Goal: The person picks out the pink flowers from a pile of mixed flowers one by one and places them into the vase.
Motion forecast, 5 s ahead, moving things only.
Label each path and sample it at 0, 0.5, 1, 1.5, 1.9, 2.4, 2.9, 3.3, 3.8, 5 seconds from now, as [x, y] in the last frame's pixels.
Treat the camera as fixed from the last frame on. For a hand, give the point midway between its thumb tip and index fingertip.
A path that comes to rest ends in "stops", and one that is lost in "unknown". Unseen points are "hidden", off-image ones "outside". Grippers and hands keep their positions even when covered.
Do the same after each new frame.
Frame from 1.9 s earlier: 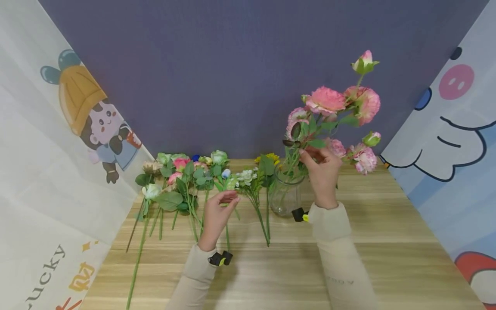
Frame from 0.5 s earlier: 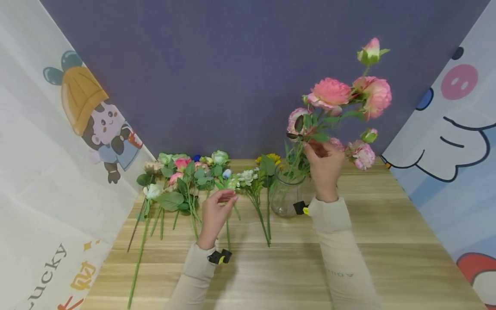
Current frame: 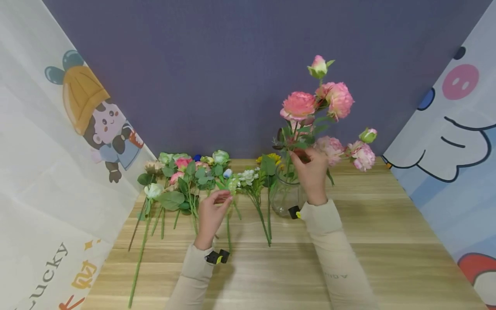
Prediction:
pink peony spray with a bud: [308, 116] [289, 127] [284, 133] [288, 137] [287, 138] [283, 138] [283, 139] [282, 140] stops
single deep pink rose: [183, 166] [183, 166] [183, 166] [183, 166] [183, 166] [183, 166] [183, 166] [183, 166] [184, 165] [192, 136]
left hand: [233, 196] [226, 198] [221, 200] [213, 204] [203, 207] [194, 213] [194, 219] [195, 220] [196, 219] [203, 205]
right hand: [295, 152] [287, 161] [285, 166] [286, 171] [286, 172] [287, 173] [289, 175] [288, 176] [286, 174] [292, 166]

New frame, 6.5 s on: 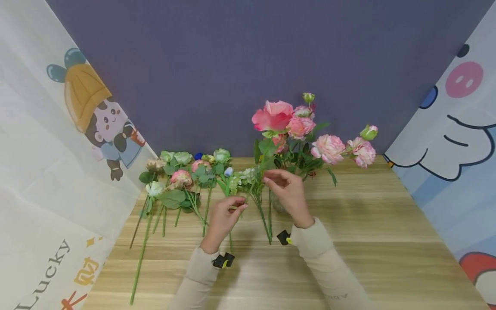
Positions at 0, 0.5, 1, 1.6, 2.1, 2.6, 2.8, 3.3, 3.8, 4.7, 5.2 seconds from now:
single deep pink rose: [272, 128] [291, 134] [310, 125] [359, 111] [390, 101] [414, 100] [398, 99] [351, 101] [314, 112] [279, 136] [276, 138]
left hand: [249, 205] [257, 206] [246, 201] [218, 197] [205, 200] [200, 203] [199, 205] [197, 207] [197, 208] [198, 213] [199, 213]
right hand: [267, 177] [273, 177] [287, 168] [320, 152] [341, 142] [352, 139] [347, 141] [326, 146] [308, 153] [293, 168] [292, 171]

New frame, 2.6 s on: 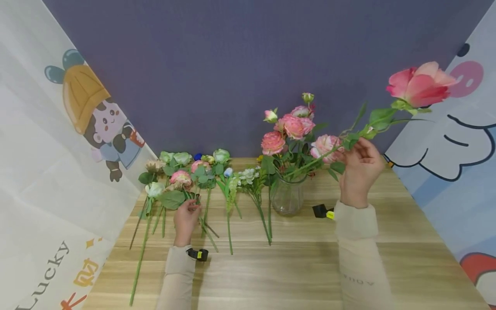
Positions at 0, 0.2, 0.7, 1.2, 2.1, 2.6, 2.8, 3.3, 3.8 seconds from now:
single deep pink rose: [413, 100] [397, 99] [349, 102] [312, 112] [276, 137] [273, 139] stops
left hand: [199, 204] [199, 206] [196, 208] [196, 208] [198, 213] [199, 213] [200, 213] [202, 213] [203, 210]
right hand: [352, 139] [346, 141] [325, 146] [307, 154] [292, 169] [291, 172] [291, 171] [296, 165] [295, 166]

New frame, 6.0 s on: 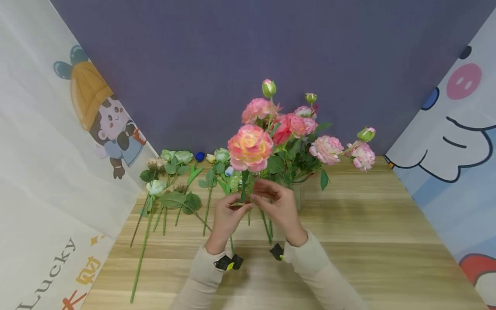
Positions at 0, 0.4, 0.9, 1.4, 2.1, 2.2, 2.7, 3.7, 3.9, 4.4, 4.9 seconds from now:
peach-pink peony spray with yellow center: [252, 147] [267, 151] [295, 145] [367, 137] [439, 135] [448, 136] [414, 135] [329, 149] [323, 152] [316, 150] [312, 150]
left hand: [254, 202] [263, 201] [275, 199] [270, 194] [283, 185] [288, 185] [293, 181] stops
right hand: [255, 190] [264, 190] [281, 184] [327, 174] [365, 162] [371, 162] [355, 163] [309, 174] [305, 176] [302, 176] [301, 175]

